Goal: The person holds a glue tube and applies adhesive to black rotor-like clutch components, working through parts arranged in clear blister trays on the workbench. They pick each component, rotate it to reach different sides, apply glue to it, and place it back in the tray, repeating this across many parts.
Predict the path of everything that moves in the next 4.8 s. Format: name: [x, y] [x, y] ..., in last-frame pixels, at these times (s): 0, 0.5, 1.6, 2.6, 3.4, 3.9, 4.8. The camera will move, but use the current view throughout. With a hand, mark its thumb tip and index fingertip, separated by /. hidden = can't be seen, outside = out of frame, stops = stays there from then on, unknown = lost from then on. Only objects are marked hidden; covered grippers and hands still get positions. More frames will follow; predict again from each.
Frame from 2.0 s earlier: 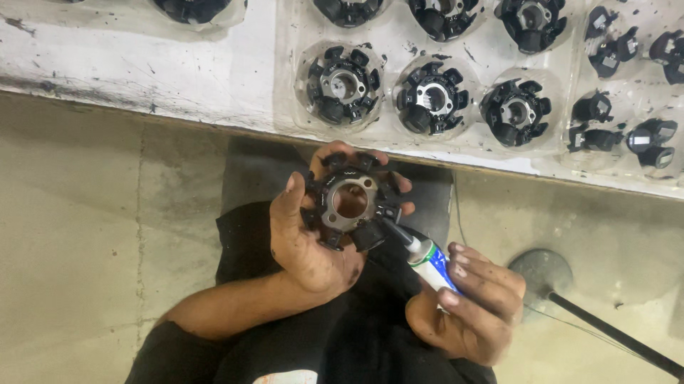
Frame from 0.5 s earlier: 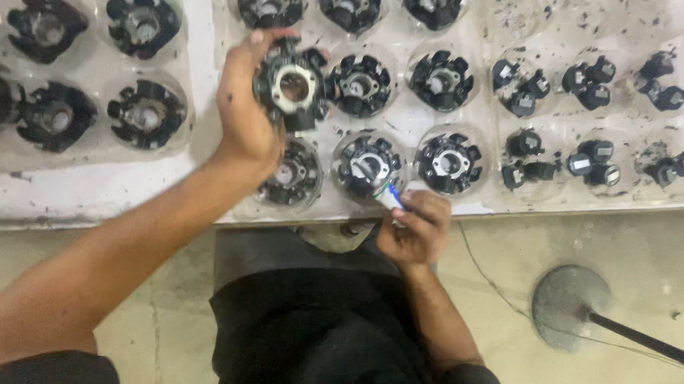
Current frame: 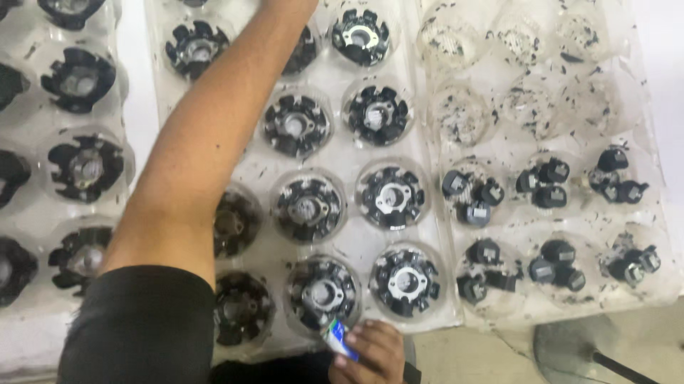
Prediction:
blue and white glue tube: [341, 339] [343, 358] [335, 280] [340, 350] outside outside outside
right hand: [336, 355]/[343, 358] [344, 362]/[356, 355] [343, 283]/[346, 296] [345, 361]/[368, 363] outside outside outside

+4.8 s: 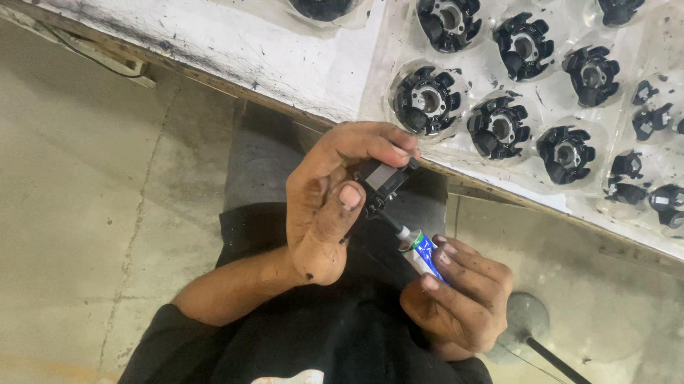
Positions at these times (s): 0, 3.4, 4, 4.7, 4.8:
blue and white glue tube: [420, 254] [428, 210] [417, 270] stops
black rotor-like component: [376, 186] hidden outside stops
black rotor-like component: hidden outside [358, 203] [379, 211] [381, 209]
left hand: [352, 188]/[390, 162] [235, 2]/outside [324, 230]/[367, 173] [354, 230]/[395, 188] [353, 222]/[395, 186]
right hand: [421, 251]/[430, 275] [422, 226]/[451, 219] [410, 272]/[445, 292] [418, 282]/[431, 294] [422, 280]/[432, 293]

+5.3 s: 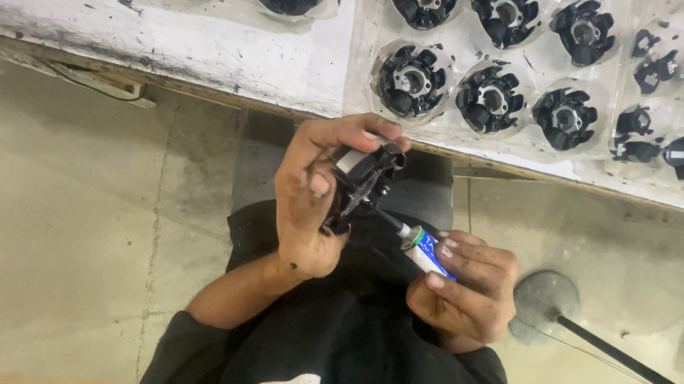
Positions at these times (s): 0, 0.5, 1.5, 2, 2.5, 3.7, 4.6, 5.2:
blue and white glue tube: [423, 252] [437, 247] [456, 238] [413, 232] [414, 216] [427, 253] stops
black rotor-like component: [361, 190] [362, 184] [311, 116] hidden hidden hidden hidden hidden
black rotor-like component: outside outside outside outside outside [357, 162] [375, 168] [356, 164]
left hand: [314, 174]/[362, 149] [310, 168]/[356, 137] [246, 92]/[314, 69] unknown
right hand: [433, 253]/[439, 270] [435, 243]/[460, 269] [451, 233]/[485, 255] [412, 235]/[433, 245] [415, 224]/[440, 229] [425, 264]/[455, 272] [421, 250]/[433, 264] [424, 251]/[432, 266]

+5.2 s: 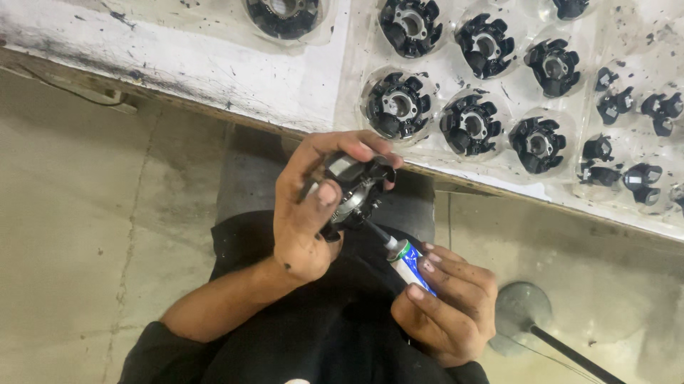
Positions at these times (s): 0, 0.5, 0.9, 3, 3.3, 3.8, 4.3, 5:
blue and white glue tube: [409, 267] [416, 255] [418, 257] [429, 232] [421, 230] [413, 251] [399, 256] [397, 262]
black rotor-like component: [351, 195] [351, 194] [354, 193] outside stops
black rotor-like component: hidden hidden hidden hidden [302, 149] [323, 167] [331, 200] [342, 194]
left hand: [327, 185]/[359, 159] [303, 166]/[352, 146] [309, 165]/[356, 150] unknown
right hand: [408, 270]/[416, 285] [418, 262]/[431, 278] [426, 257]/[433, 276] [422, 244]/[454, 242] [415, 239]/[446, 238] [410, 248]/[438, 268] [397, 262]/[418, 275] [396, 263]/[408, 280]

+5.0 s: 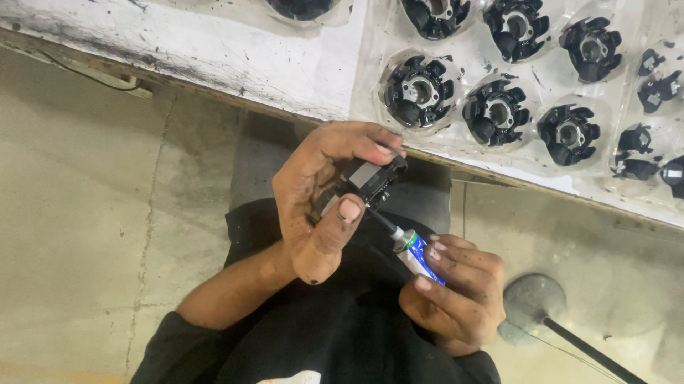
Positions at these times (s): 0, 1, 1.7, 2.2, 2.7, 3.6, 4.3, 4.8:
blue and white glue tube: [415, 256] [435, 261] [457, 267] [444, 255] [440, 247] [424, 239] [415, 256] [415, 256]
black rotor-like component: [361, 187] [368, 196] [356, 169] hidden hidden hidden hidden hidden
black rotor-like component: [300, 4] [300, 4] [300, 4] [300, 4] outside [347, 141] [386, 204] [379, 199]
left hand: [354, 198]/[377, 155] [322, 169]/[372, 146] [306, 137]/[362, 132] unknown
right hand: [413, 256]/[426, 275] [421, 270]/[444, 284] [456, 264]/[482, 285] [443, 256]/[467, 275] [438, 250]/[460, 262] [415, 246]/[453, 253] [416, 263]/[423, 278] [418, 258]/[423, 278]

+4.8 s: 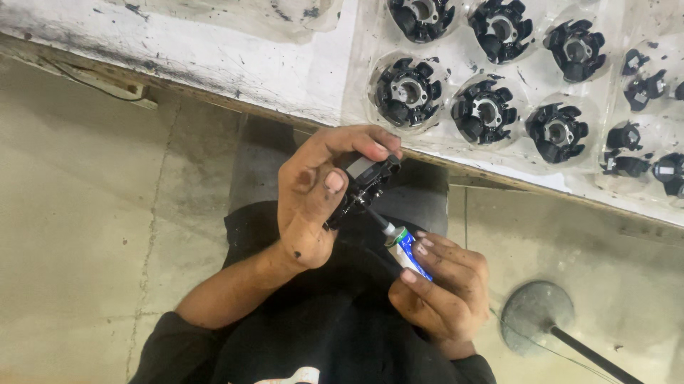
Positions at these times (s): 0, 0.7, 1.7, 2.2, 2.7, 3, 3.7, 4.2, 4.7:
blue and white glue tube: [405, 252] [423, 255] [458, 244] [418, 235] [428, 232] [422, 223] [409, 257] [403, 256] [403, 253]
black rotor-like component: [360, 188] [356, 184] [303, 103] [298, 46] outside stops
black rotor-like component: hidden hidden hidden hidden outside [279, 168] [349, 192] [360, 191] [358, 181]
left hand: [335, 177]/[374, 160] [310, 160]/[361, 140] [245, 73]/[305, 49] unknown
right hand: [409, 254]/[413, 272] [418, 254]/[435, 274] [453, 240]/[482, 259] [418, 235]/[437, 247] [427, 235]/[448, 244] [419, 227]/[445, 234] [415, 256]/[428, 278] [403, 260]/[411, 275] [401, 259]/[413, 271]

